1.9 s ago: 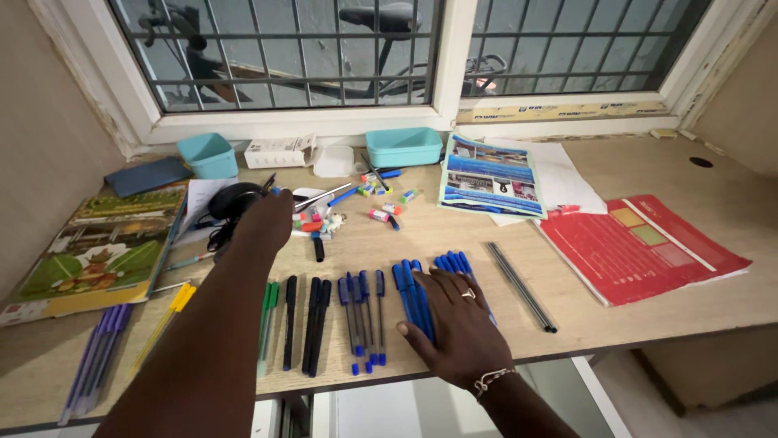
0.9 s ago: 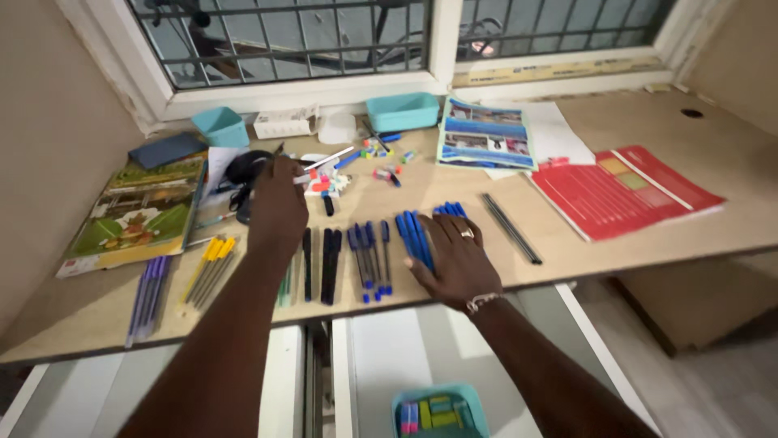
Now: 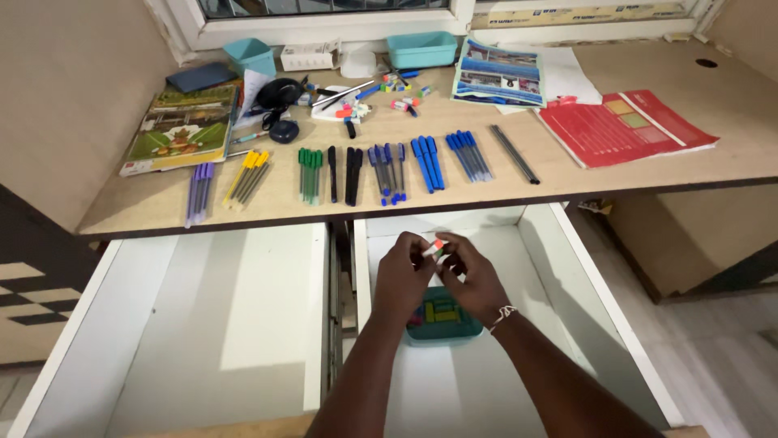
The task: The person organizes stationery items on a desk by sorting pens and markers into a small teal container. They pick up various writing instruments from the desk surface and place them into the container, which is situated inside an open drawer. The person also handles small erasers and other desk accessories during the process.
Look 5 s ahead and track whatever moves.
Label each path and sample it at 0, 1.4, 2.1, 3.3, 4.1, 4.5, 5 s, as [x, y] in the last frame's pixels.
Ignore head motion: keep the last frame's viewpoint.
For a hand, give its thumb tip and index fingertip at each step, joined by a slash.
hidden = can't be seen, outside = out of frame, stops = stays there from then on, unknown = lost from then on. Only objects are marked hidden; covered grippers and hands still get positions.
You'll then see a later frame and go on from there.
white eraser with orange tip: [435, 246] [417, 240] [418, 241] [432, 269] hidden hidden hidden
left hand: [434, 257]/[423, 247] [417, 247]/[407, 243] [417, 249]/[408, 246] [426, 268]/[424, 267] [413, 305]/[410, 290] [416, 310]/[412, 296] [420, 293]/[412, 272]
right hand: [439, 270]/[438, 238] [433, 322]/[438, 295] [440, 312]/[438, 310] [448, 282]/[440, 264] [446, 282]/[439, 270] stops

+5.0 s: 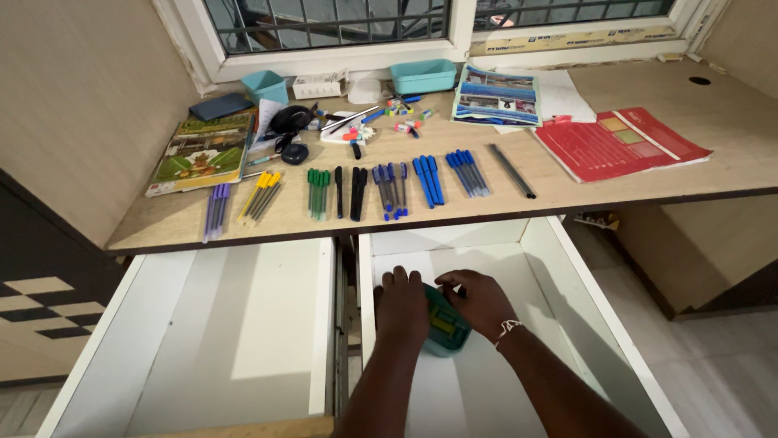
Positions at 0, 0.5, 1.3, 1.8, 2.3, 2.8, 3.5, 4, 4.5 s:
pink eraser in white sleeve: [402, 128] [402, 128] [402, 128] [402, 128] [402, 128] [402, 128] [403, 120] [406, 114] [419, 118]
left hand: [421, 302]/[413, 282] [425, 310]/[411, 297] [421, 258]/[402, 254] [333, 197]/[306, 168] [335, 191]/[301, 160] [337, 194]/[303, 161] [337, 190]/[305, 158] stops
right hand: [446, 291]/[438, 281] [444, 290]/[438, 281] [443, 284]/[438, 273] [443, 265]/[441, 256] [427, 204]/[422, 193] [402, 141]/[400, 122] [407, 125]/[399, 117] [412, 118]/[406, 115] [422, 124]/[418, 115]

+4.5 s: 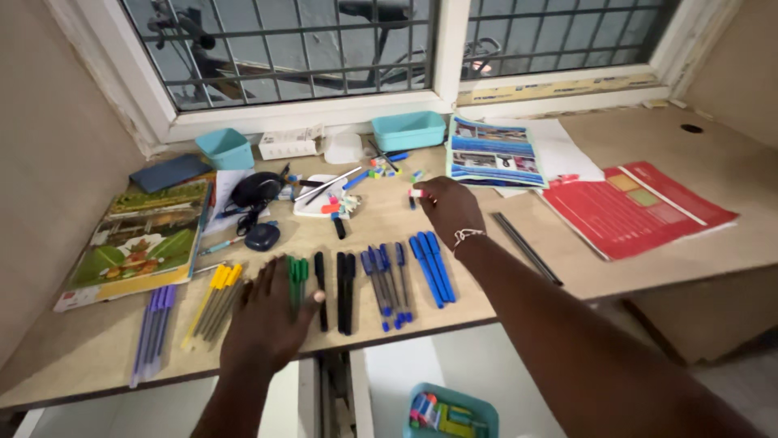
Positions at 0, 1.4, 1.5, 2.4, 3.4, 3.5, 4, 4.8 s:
small teal container of erasers and sharpeners: [450, 416] [457, 401] [454, 404] [458, 411] [457, 414] stops
pink eraser in white sleeve: [418, 193] [506, 380] [509, 388] [486, 416] [471, 419] [472, 421] [471, 426] hidden
left hand: [318, 295]/[278, 258] [455, 423]/[459, 401] [442, 425]/[447, 391] outside outside outside outside outside
right hand: [422, 200]/[417, 189] [507, 400]/[506, 377] [509, 406]/[507, 384] [505, 430]/[485, 419] outside/[480, 430] outside/[477, 425] outside/[481, 429] outside/[480, 413]

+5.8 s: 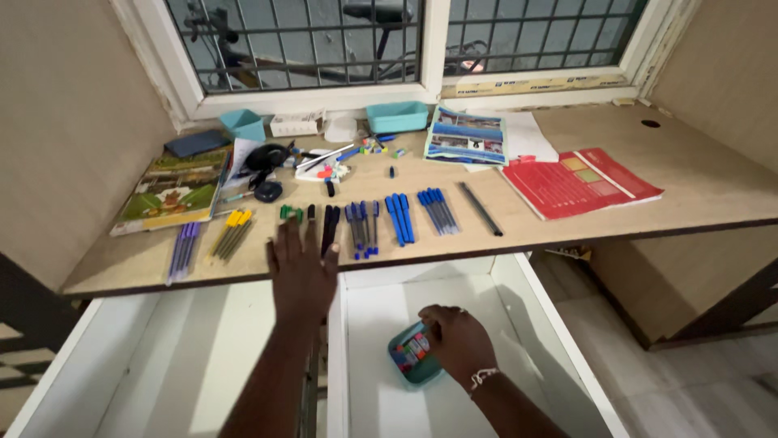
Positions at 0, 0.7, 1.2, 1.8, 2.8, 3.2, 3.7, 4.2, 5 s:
small teal container of erasers and sharpeners: [416, 354] [429, 338] [429, 338] [429, 338] [429, 338] [429, 338] [429, 338] [429, 338] [435, 353]
orange eraser: [325, 174] [325, 174] [325, 174] [325, 174] [325, 173] [324, 165] [335, 175] [388, 241] [440, 311]
left hand: [334, 250]/[310, 224] [315, 244]/[273, 217] [311, 234]/[270, 204] [314, 181]/[323, 168] [317, 173]/[322, 173] [323, 169]/[322, 166] [334, 184]/[333, 176] [392, 251]/[386, 238] [411, 344]/[404, 331]
right hand: [433, 330]/[425, 318] [410, 253]/[423, 218] [401, 228]/[414, 191] [396, 229]/[410, 190] [391, 233]/[408, 192] [392, 233]/[408, 192] [399, 236]/[415, 186] [401, 268]/[399, 229] [437, 319]/[439, 302]

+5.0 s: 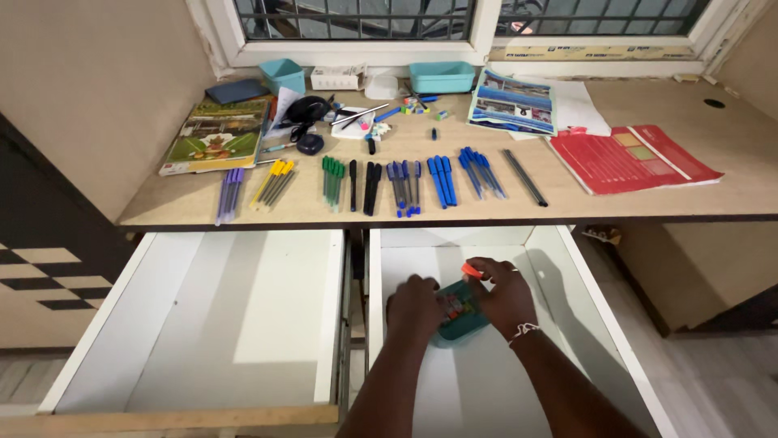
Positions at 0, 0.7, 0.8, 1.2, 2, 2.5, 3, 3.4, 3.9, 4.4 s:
orange eraser: [472, 270] [471, 294] [467, 295] hidden hidden hidden hidden hidden hidden hidden
left hand: [441, 299]/[434, 286] [430, 314]/[432, 302] [430, 316]/[431, 302] [429, 317]/[430, 304] [430, 289]/[429, 287] [374, 210]/[362, 194] [351, 190]/[312, 150] [355, 191]/[317, 146] [360, 186]/[323, 146] [360, 186]/[323, 146]
right hand: [469, 277]/[472, 262] [471, 302]/[475, 294] [471, 299]/[474, 295] [471, 307]/[471, 301] [470, 304]/[466, 297] [458, 296]/[450, 289] [455, 271]/[448, 261] [415, 182]/[413, 172] [368, 133]/[370, 127] [367, 128]/[372, 128]

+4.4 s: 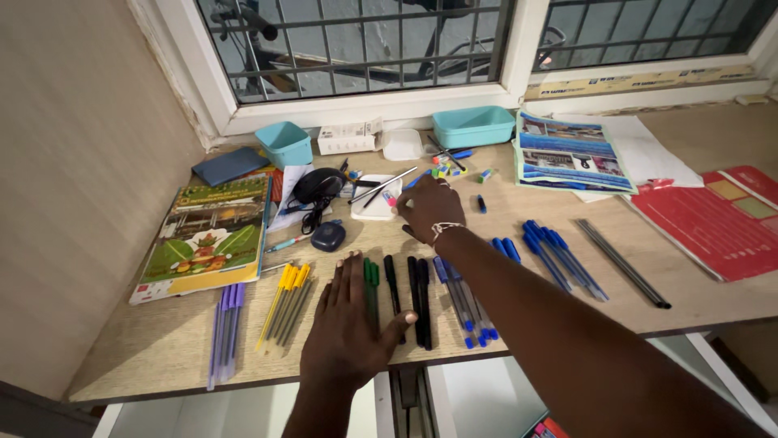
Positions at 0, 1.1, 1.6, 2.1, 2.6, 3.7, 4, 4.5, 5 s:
light blue eraser: [410, 203] [543, 272] [566, 413] [562, 421] hidden hidden hidden hidden hidden
left hand: [412, 314]/[353, 256] [404, 314]/[351, 259] [402, 314]/[348, 259] [403, 314]/[350, 258] [402, 313]/[352, 260] [396, 312]/[351, 263] [392, 305]/[349, 259] [385, 226]/[385, 204] [390, 203]/[390, 201]
right hand: [400, 210]/[405, 208] [544, 287]/[542, 267] [574, 437]/[570, 412] [571, 437]/[572, 425] outside [522, 287]/[529, 238] [527, 282]/[535, 235] [524, 282]/[533, 239] [522, 283]/[532, 245]

